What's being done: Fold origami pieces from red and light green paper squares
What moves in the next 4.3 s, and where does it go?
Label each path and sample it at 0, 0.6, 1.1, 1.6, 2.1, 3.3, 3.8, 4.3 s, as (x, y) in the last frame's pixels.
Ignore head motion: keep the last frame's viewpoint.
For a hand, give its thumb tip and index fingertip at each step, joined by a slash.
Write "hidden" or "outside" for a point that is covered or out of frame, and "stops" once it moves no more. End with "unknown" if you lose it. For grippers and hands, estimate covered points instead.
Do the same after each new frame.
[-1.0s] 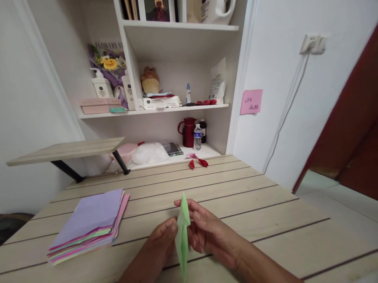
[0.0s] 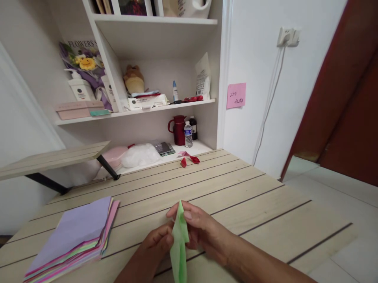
light green folded paper: (179, 242) (176, 241) (183, 243) (179, 242) (181, 239) (177, 232) (184, 237) (179, 228)
left hand: (175, 234)/(185, 245) (172, 234)/(178, 247) (178, 234)/(184, 248) (175, 231)/(182, 247) (171, 232)/(176, 245) (167, 220)/(168, 236) (174, 226)/(171, 240) (170, 221)/(168, 236)
right hand: (183, 215)/(172, 217) (179, 220)/(172, 215) (179, 223)/(172, 213) (181, 220)/(173, 214) (185, 224)/(175, 208) (173, 228)/(174, 215) (177, 217)/(174, 207) (171, 231)/(176, 224)

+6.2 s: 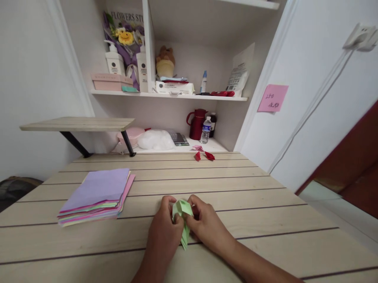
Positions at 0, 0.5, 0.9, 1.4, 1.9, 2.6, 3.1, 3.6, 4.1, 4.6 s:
light green folded paper: (183, 219) (190, 220) (187, 221) (183, 224) (185, 226) (182, 238) (183, 237) (180, 235) (181, 239) (180, 242)
left hand: (177, 215)/(177, 204) (177, 222)/(182, 216) (172, 223)/(177, 218) (173, 219)/(173, 214) (175, 223)/(175, 226) (168, 239)/(173, 236) (168, 242)/(175, 236) (165, 241)/(171, 229) (163, 241)/(166, 219) (155, 266)/(174, 240)
right hand: (187, 217)/(191, 216) (197, 218)/(187, 199) (202, 216)/(194, 215) (194, 227)/(189, 223) (190, 220)/(188, 216) (193, 232)/(185, 227) (186, 227)/(178, 225) (192, 230)/(172, 209) (196, 228)/(181, 228) (193, 231)/(181, 234)

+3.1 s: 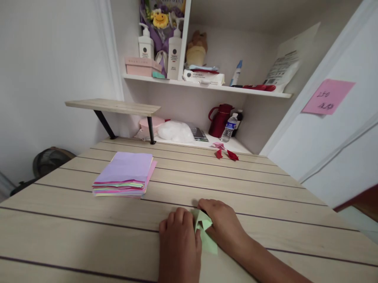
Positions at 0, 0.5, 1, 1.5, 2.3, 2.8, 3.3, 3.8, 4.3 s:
light green folded paper: (204, 230) (202, 227) (203, 232) (202, 234) (203, 234) (203, 236) (213, 249) (225, 270) (220, 269)
left hand: (189, 231)/(195, 227) (186, 229)/(191, 220) (184, 229)/(188, 208) (174, 250)/(194, 230) (186, 244)/(200, 228) (181, 250)/(198, 232) outside/(211, 244) outside/(226, 253) (206, 264)/(212, 249)
right hand: (206, 221)/(199, 217) (215, 225)/(197, 200) (219, 224)/(205, 220) (216, 226)/(203, 226) (217, 234)/(201, 220) (227, 274)/(210, 221) outside/(224, 252) outside/(225, 258) (230, 252)/(229, 260)

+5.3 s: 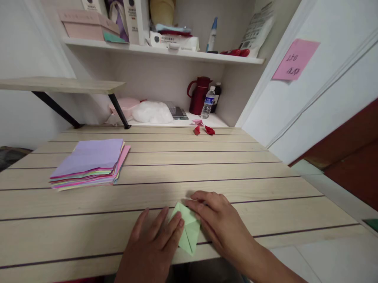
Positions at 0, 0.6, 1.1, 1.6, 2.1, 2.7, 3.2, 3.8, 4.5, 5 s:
light green folded paper: (187, 227) (184, 246) (190, 240) (196, 233) (195, 220) (203, 223) (211, 226) (201, 226) (201, 225) (203, 222)
right hand: (196, 216)/(184, 204) (202, 251)/(193, 241) unknown

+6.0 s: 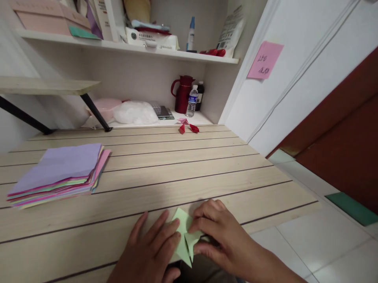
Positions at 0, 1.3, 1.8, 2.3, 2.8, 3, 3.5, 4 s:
light green folded paper: (184, 236) (179, 253) (181, 241) (182, 230) (182, 233) (181, 230) (178, 226) (182, 228)
left hand: (176, 260)/(180, 239) (164, 255)/(175, 235) unknown
right hand: (193, 246)/(191, 236) (198, 251)/(186, 243) unknown

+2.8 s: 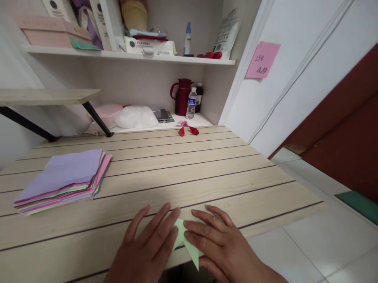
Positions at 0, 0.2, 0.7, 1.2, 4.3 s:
light green folded paper: (183, 237) (182, 234) (179, 230) (183, 231) (177, 242)
left hand: (168, 241)/(180, 230) (167, 260)/(181, 243) (168, 256)/(178, 240) (166, 254)/(180, 241) (170, 248)/(177, 224)
right hand: (200, 262)/(187, 240) (196, 256)/(188, 241) (189, 224)/(190, 224) (190, 234)/(186, 223) (178, 230)/(177, 236)

